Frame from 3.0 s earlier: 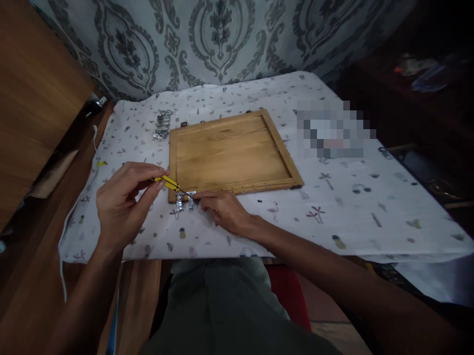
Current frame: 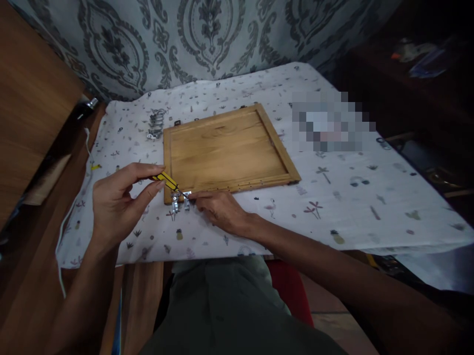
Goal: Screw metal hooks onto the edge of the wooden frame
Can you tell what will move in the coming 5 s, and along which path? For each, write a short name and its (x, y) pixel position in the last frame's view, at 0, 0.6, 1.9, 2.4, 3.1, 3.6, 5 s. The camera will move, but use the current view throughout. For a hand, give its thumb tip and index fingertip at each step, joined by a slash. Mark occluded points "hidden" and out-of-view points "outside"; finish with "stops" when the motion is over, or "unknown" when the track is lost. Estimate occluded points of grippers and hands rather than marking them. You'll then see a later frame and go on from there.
left hand: (163, 181)/(164, 173) (151, 178)/(150, 167) (164, 182)/(162, 175) (161, 181)/(166, 171) (155, 180)/(154, 170) (159, 181)/(157, 174) (159, 178)/(159, 172)

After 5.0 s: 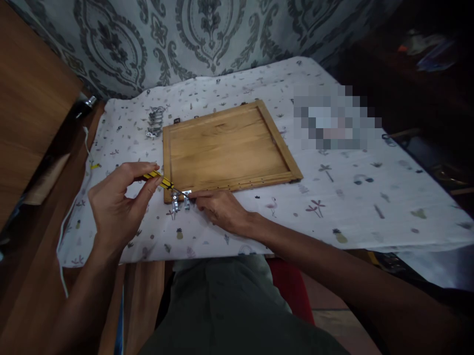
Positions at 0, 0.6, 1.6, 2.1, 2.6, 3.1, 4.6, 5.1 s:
left hand: (158, 177)/(157, 171) (160, 177)/(160, 174) (154, 179)/(152, 172) (154, 181)/(156, 176) (157, 183)/(160, 179) (158, 184)/(161, 180) (161, 185)/(164, 180) (160, 183)/(163, 172)

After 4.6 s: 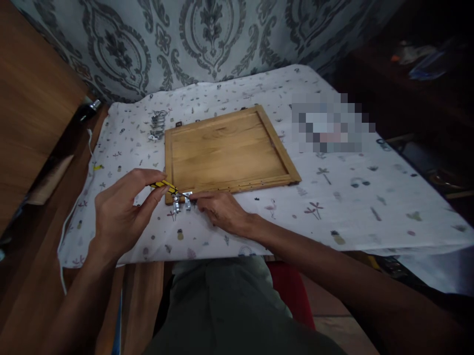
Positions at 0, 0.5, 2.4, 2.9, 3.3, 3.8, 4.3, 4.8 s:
yellow and black screwdriver: (169, 186) (167, 183) (98, 199) (91, 212) (84, 225) (169, 233) (211, 165) (212, 172)
left hand: (165, 185)/(167, 181) (163, 183)/(166, 173) (88, 194)/(75, 186) (80, 208)/(64, 200) (79, 218)/(57, 207) (152, 226)/(146, 202) (180, 213)/(175, 191) (179, 212)/(176, 193)

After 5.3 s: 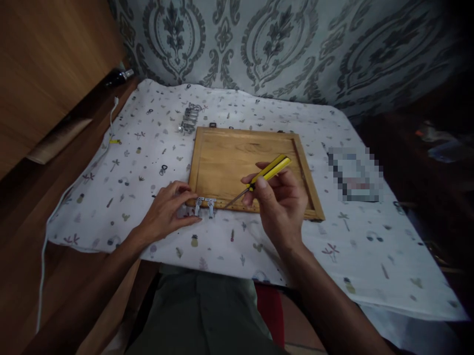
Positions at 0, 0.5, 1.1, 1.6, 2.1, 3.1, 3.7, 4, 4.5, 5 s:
yellow and black screwdriver: (264, 177) (234, 176) (228, 179) (227, 179) (226, 178) (228, 178) (242, 170) (223, 175) (218, 177) (213, 180)
right hand: (255, 176)/(256, 168) (226, 178)/(231, 168) (222, 180)/(225, 172) (220, 181)/(225, 172) (219, 182)/(224, 179) (220, 183)/(223, 179) (238, 169)/(238, 164) (220, 175)/(220, 173) (216, 178)/(216, 177) (207, 184)/(210, 183)

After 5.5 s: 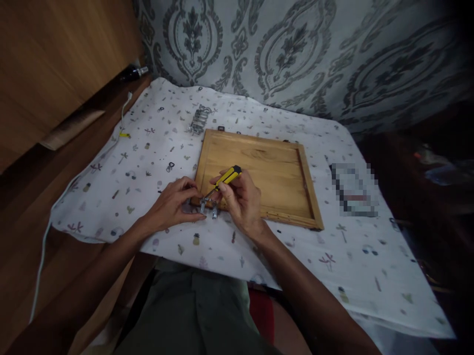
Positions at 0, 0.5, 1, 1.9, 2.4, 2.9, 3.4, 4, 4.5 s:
yellow and black screwdriver: (225, 179) (217, 179) (214, 180) (214, 178) (218, 177) (215, 178) (232, 172) (222, 177) (222, 179)
right hand: (219, 184)/(220, 184) (205, 182)/(217, 177) (206, 178)/(206, 172) (200, 179)/(219, 181) (205, 179)/(212, 178) (203, 183)/(220, 184) (220, 173)/(235, 180) (212, 180)/(225, 186) (213, 184)/(227, 190)

